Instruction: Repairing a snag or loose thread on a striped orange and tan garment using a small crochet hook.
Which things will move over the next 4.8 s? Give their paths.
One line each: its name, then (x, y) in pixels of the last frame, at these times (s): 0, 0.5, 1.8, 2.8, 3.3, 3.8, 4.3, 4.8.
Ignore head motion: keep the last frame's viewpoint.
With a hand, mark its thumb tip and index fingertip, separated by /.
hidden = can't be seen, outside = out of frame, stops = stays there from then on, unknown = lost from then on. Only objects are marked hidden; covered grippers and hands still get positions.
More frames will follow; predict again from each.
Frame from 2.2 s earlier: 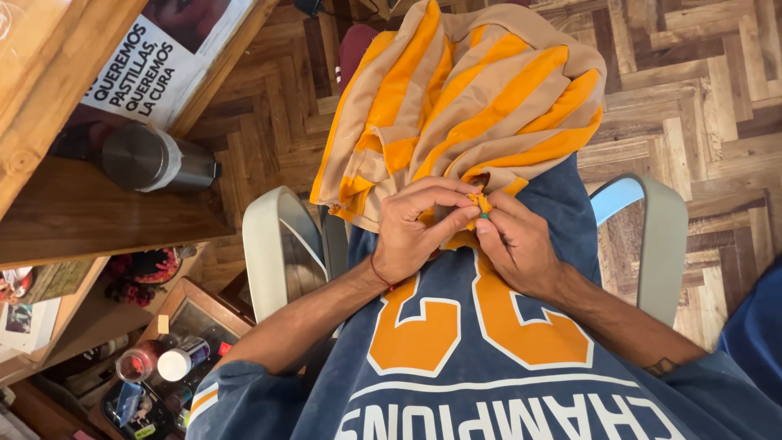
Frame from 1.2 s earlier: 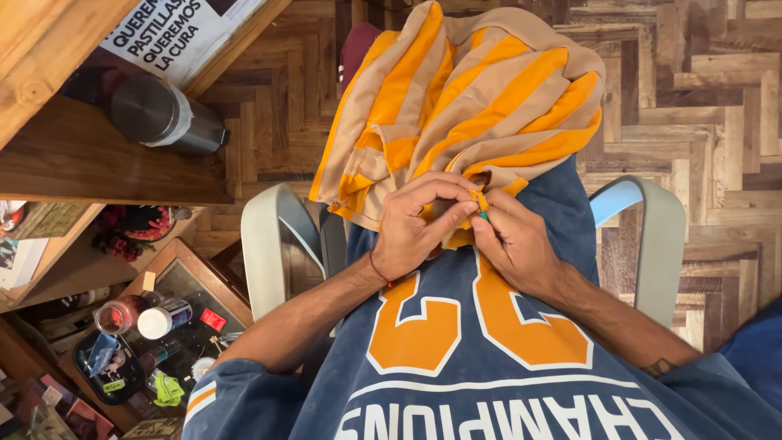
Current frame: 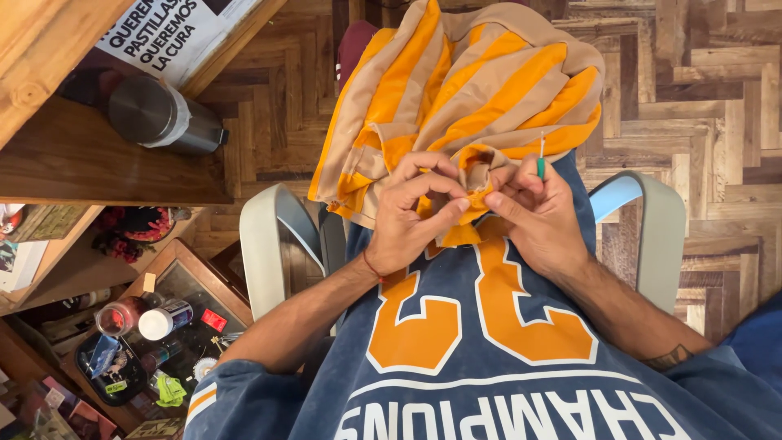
orange and tan striped garment: (456, 110) (449, 110) (460, 111) (433, 115) (428, 116) (420, 119) (396, 125) (388, 129)
small green-handled crochet hook: (540, 164) (542, 179) (481, 214) (471, 209) (467, 209) (464, 211) hidden hidden
left hand: (465, 198)/(463, 195) (468, 206)/(469, 199) (472, 202)/(466, 196) (459, 199)/(456, 196) (453, 199)/(450, 196) (449, 201)/(446, 198) (441, 204)/(439, 201) (444, 207)/(438, 206)
right hand: (486, 194)/(533, 192) (481, 203)/(532, 207) (478, 215)/(486, 235) (472, 208)/(477, 227) (466, 210)/(473, 227) (461, 211)/(470, 229) (457, 207)/(462, 224) (452, 205)/(456, 220)

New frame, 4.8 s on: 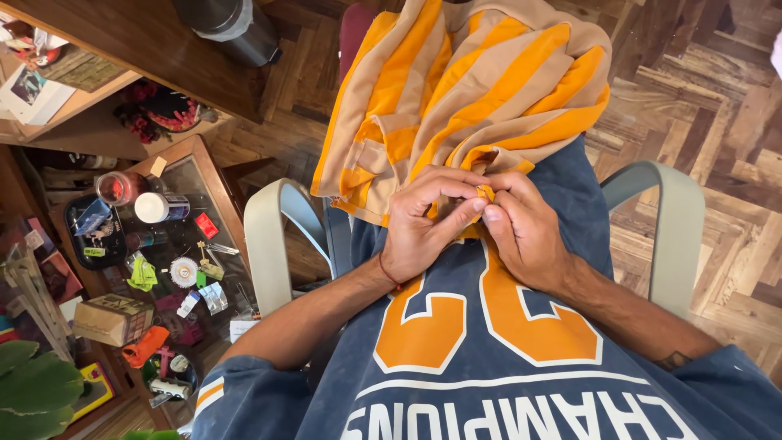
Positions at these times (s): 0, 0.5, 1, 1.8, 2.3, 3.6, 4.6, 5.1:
small green-handled crochet hook: hidden hidden (535, 168) (552, 163) (489, 219) (487, 213) (528, 176) (551, 155)
left hand: (485, 202)/(480, 198) (480, 204)/(482, 198) (474, 200)/(472, 197) (473, 203)/(468, 196) (472, 205)/(470, 202) (477, 209)/(480, 207) (474, 204)/(475, 202) (457, 191)/(456, 183)
right hand: (491, 203)/(487, 220) (487, 200)/(485, 223) (482, 198)/(527, 202) (486, 193)/(547, 196) (483, 220)/(495, 241) (487, 212)/(482, 233) (483, 211)/(479, 232) (556, 160)/(531, 190)

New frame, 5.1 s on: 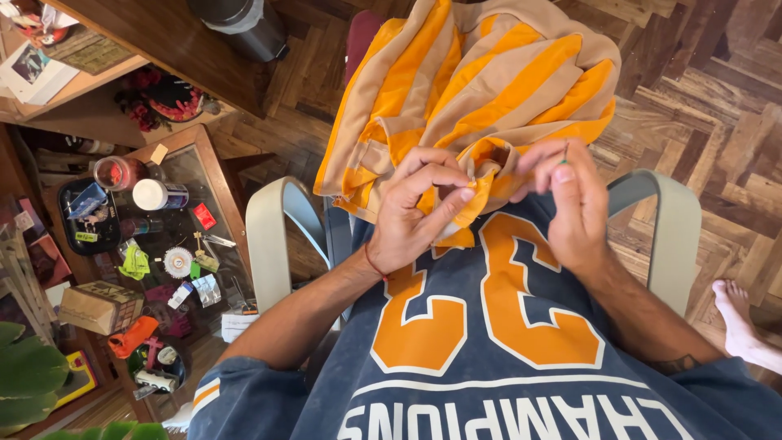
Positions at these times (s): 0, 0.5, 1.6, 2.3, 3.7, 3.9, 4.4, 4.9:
small green-handled crochet hook: (563, 160) (563, 204) (566, 196) (508, 216) (558, 197) (568, 186) (517, 210) (493, 217)
left hand: (470, 190)/(469, 182) (467, 193)/(473, 185) (477, 204)/(482, 195) (469, 201)/(464, 201) (474, 198)/(473, 195) (483, 206)/(482, 203) (468, 194)/(470, 192) (476, 193)/(476, 189)
right hand: (569, 164)/(540, 194) (490, 202)/(549, 225) (485, 212)/(548, 220) (507, 223)/(508, 244) (531, 203)/(537, 224) (493, 201)/(549, 212) (513, 212)/(509, 229) (490, 220)/(501, 235)

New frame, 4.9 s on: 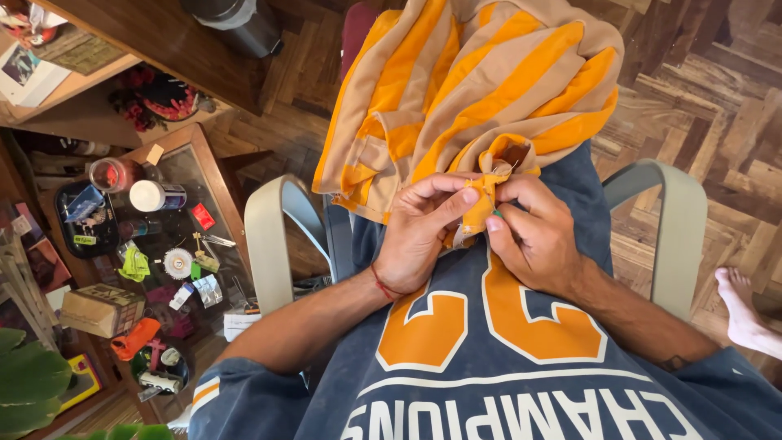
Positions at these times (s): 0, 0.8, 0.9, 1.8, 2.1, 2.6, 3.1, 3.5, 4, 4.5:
small green-handled crochet hook: (496, 213) (499, 207) (497, 209) (587, 214) (569, 262) (557, 295) (572, 282) (554, 296) (557, 291) (570, 226)
left hand: (478, 189)/(478, 185) (486, 200)/(484, 193) (471, 190)/(471, 188) (493, 220)/(490, 209) (476, 231)/(478, 235) (494, 233)/(511, 221) (473, 227)/(491, 229) (491, 227)/(480, 231) (489, 222)/(485, 218) (490, 219)/(493, 213)
right hand: (493, 216)/(504, 230) (493, 206)/(496, 227) (494, 210)/(498, 226) (493, 209)/(573, 239) (498, 224)/(549, 254) (491, 239)/(538, 270) (498, 229)/(556, 263) (499, 235)/(539, 265) (499, 225)/(543, 264) (504, 232)/(556, 245)

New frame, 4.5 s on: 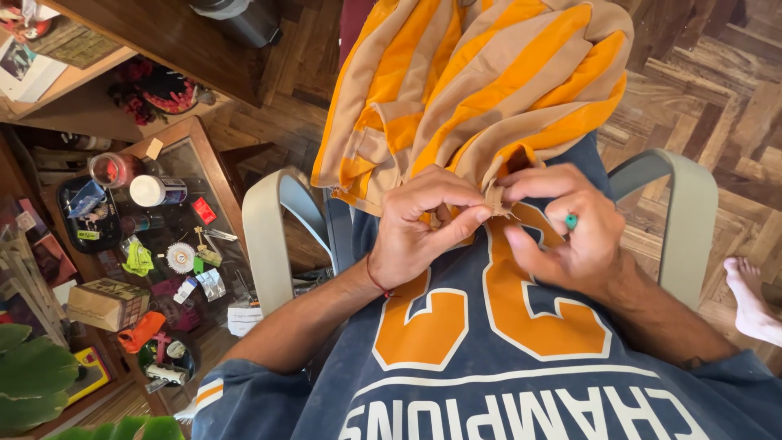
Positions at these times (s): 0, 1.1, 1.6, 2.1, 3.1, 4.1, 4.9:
small green-handled crochet hook: (571, 221) (522, 249) (520, 243) (565, 227) (516, 224) (502, 227) (505, 227)
right hand: (502, 228)/(556, 240) (500, 229)/(523, 250) (500, 223)/(516, 244) (498, 217)/(553, 240) (510, 224)/(507, 246) (507, 228)/(520, 254) (506, 229)/(524, 258)

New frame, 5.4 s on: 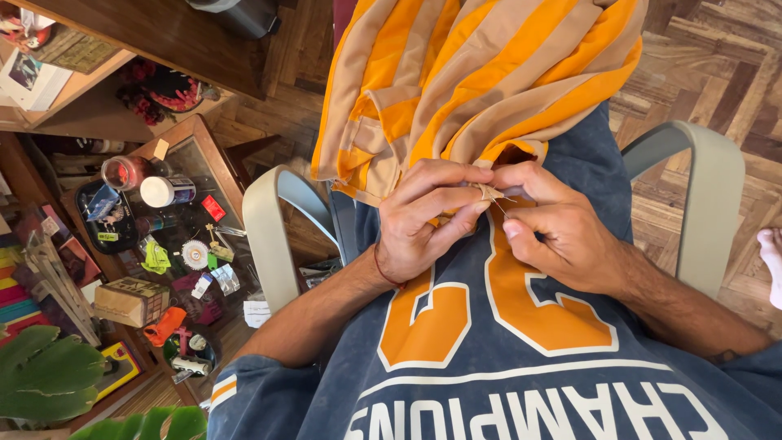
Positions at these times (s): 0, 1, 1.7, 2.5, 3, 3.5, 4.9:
small green-handled crochet hook: (506, 216) (505, 209) (567, 175) (597, 205) (593, 214) (511, 218) (509, 204)
right hand: (506, 218)/(529, 247) (509, 212)/(517, 243) (543, 180)/(550, 206) (501, 187)/(572, 226) (503, 187)/(574, 230) (508, 217)/(520, 233) (513, 205)/(505, 230)

